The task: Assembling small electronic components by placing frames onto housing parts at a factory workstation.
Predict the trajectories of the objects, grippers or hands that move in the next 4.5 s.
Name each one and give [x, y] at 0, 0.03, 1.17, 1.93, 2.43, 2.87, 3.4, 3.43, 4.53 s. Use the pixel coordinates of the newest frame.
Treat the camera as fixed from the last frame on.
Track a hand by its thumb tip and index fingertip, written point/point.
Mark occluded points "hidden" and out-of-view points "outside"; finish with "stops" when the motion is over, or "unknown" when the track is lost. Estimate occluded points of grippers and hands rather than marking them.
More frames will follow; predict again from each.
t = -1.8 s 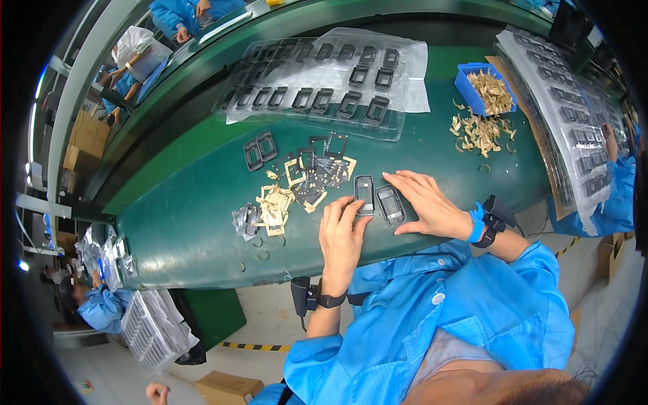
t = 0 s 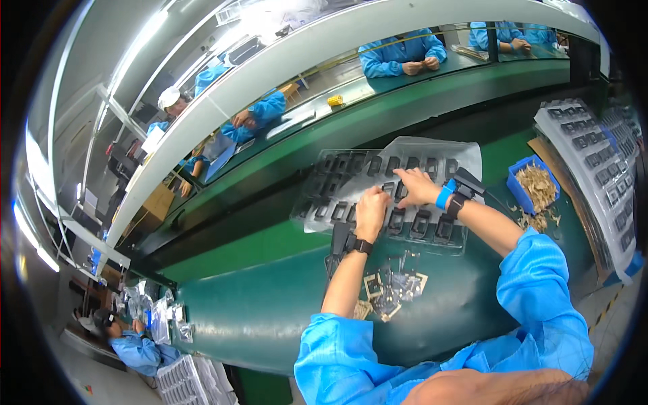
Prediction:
black plastic housing: hidden hidden hidden [319, 156] [456, 341] [457, 314] [470, 310] [468, 310] [467, 297]
black plastic housing: hidden hidden hidden [364, 161] [476, 292] [483, 284] [472, 286] [470, 288] [460, 283]
left hand: [385, 200]/[385, 198] [388, 201]/[387, 198] [317, 205]/[315, 192] [308, 157]/[305, 148] [424, 334]/[427, 323] [442, 323]/[434, 315] [462, 324]/[464, 313] [465, 323]/[464, 313] [416, 292]/[424, 294]
right hand: [399, 207]/[395, 170] [398, 207]/[394, 171] [312, 212]/[313, 204] [373, 170]/[365, 157] [495, 288]/[488, 280] [492, 297]/[493, 270] [486, 296]/[483, 275] [484, 297]/[480, 276] [475, 292]/[469, 275]

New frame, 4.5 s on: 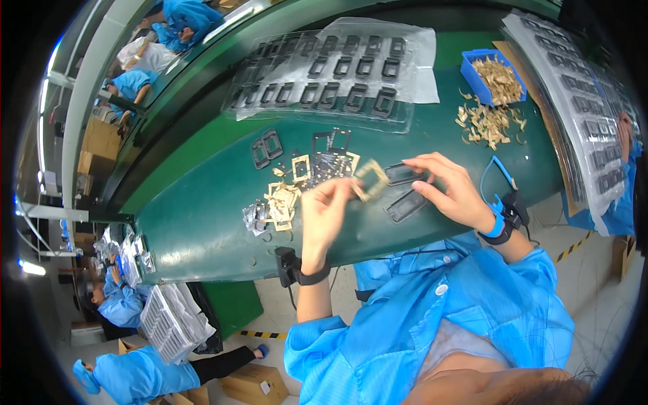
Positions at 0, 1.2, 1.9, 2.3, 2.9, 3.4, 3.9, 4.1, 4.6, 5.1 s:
thin adhesive frame with tan backing: [371, 180] [422, 207] [414, 218] [411, 219] [410, 220] [412, 220] [410, 218] [411, 217] [412, 221] [415, 227]
left hand: [347, 179]/[358, 182] [395, 206]/[399, 194] [411, 232]/[413, 225] [408, 233]/[408, 229] [405, 234]/[397, 229] [407, 234]/[395, 224] [404, 224]/[401, 211] [403, 223]/[403, 217] [401, 233]/[407, 220] [398, 236]/[407, 221]
right hand: [418, 184]/[410, 163] [435, 221]/[424, 206] [429, 228]/[430, 221] [429, 227]/[431, 219] [427, 222]/[430, 213] [427, 221]/[430, 205] [424, 214]/[428, 206] [424, 216]/[427, 208] [429, 221]/[426, 215] [430, 228]/[423, 216]

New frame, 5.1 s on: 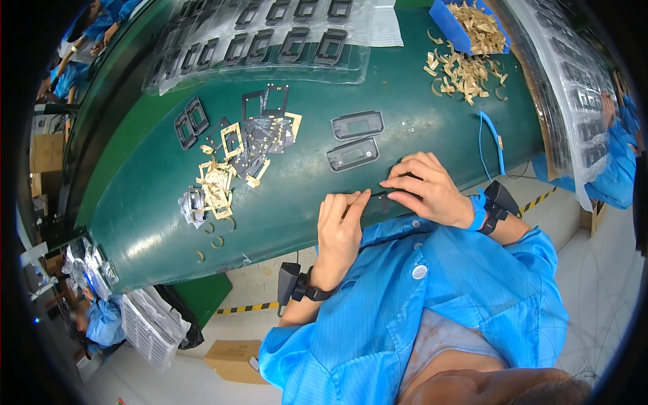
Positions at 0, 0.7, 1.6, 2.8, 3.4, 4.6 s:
thin adhesive frame with tan backing: [377, 195] [372, 194] [370, 196] [375, 169] [359, 165] [321, 142]
left hand: [357, 207]/[367, 189] [356, 207]/[363, 189] [344, 224]/[357, 200] [378, 200]/[381, 188] [349, 178]/[357, 176] [319, 151]/[326, 144]
right hand: [395, 196]/[387, 184] [386, 192]/[386, 183] [404, 204]/[384, 190] [392, 192]/[391, 182] [388, 189]/[384, 174] [358, 147]/[335, 129]

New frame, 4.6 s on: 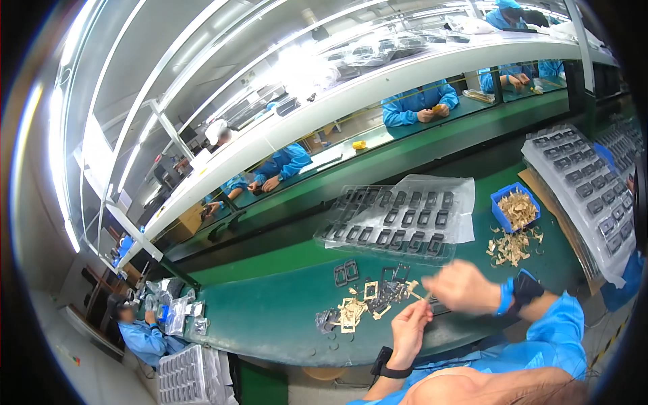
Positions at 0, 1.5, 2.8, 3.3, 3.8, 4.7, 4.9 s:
thin adhesive frame with tan backing: [422, 299] [422, 295] [448, 321] [436, 311] [442, 291] stops
pair of black plastic housings: [346, 273] [346, 273] [346, 273] [346, 273] [343, 274] [289, 311] [287, 314]
left hand: [420, 304]/[425, 300] [423, 301]/[429, 300] [438, 330]/[439, 332] [418, 304]/[427, 314] [348, 285]/[346, 273] [296, 314]/[294, 305] [369, 315]/[368, 308]
right hand: [439, 292]/[428, 281] [440, 310]/[443, 304] [496, 242]/[492, 237] [446, 311]/[445, 314] [449, 293]/[452, 296] [455, 286]/[456, 288] [451, 292]/[451, 295]

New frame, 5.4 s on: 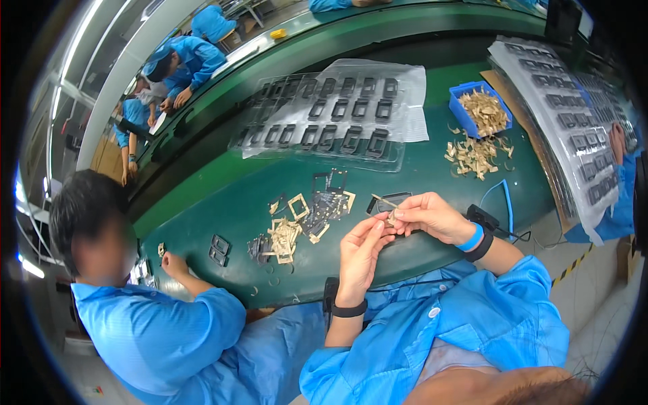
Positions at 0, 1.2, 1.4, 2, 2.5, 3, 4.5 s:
thin adhesive frame with tan backing: [383, 207] [398, 216] [398, 217] [370, 215] [417, 267] hidden [505, 233]
left hand: [380, 224]/[386, 214] [398, 229]/[393, 217] [397, 228]/[391, 218] [365, 234]/[355, 222] [405, 270]/[399, 263] [414, 299]/[418, 291] [345, 253]/[319, 231]
right hand: [399, 211]/[393, 217] [407, 230]/[408, 224] [406, 230]/[407, 224] [447, 175]/[452, 170] [464, 153]/[464, 151] [423, 294]/[416, 297] [512, 215]/[513, 213]

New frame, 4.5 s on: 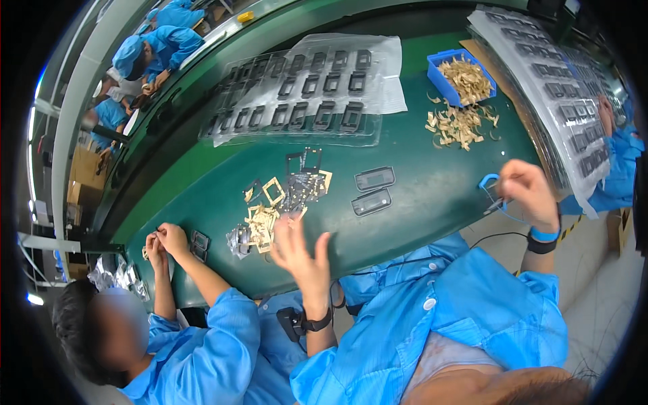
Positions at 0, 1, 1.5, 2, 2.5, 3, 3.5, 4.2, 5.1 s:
black plastic housing: [372, 202] [397, 233] stops
thin adhesive frame with tan backing: [495, 205] [398, 234] stops
left hand: [327, 235]/[297, 214] [394, 252]/[376, 232] [393, 253]/[387, 245] [393, 256]/[397, 240] [391, 256]/[392, 237] [391, 256]/[391, 237] [390, 254]/[388, 236] [386, 256]/[395, 242] [393, 255]/[393, 242]
right hand: [502, 185]/[502, 184] [413, 225]/[418, 229] stops

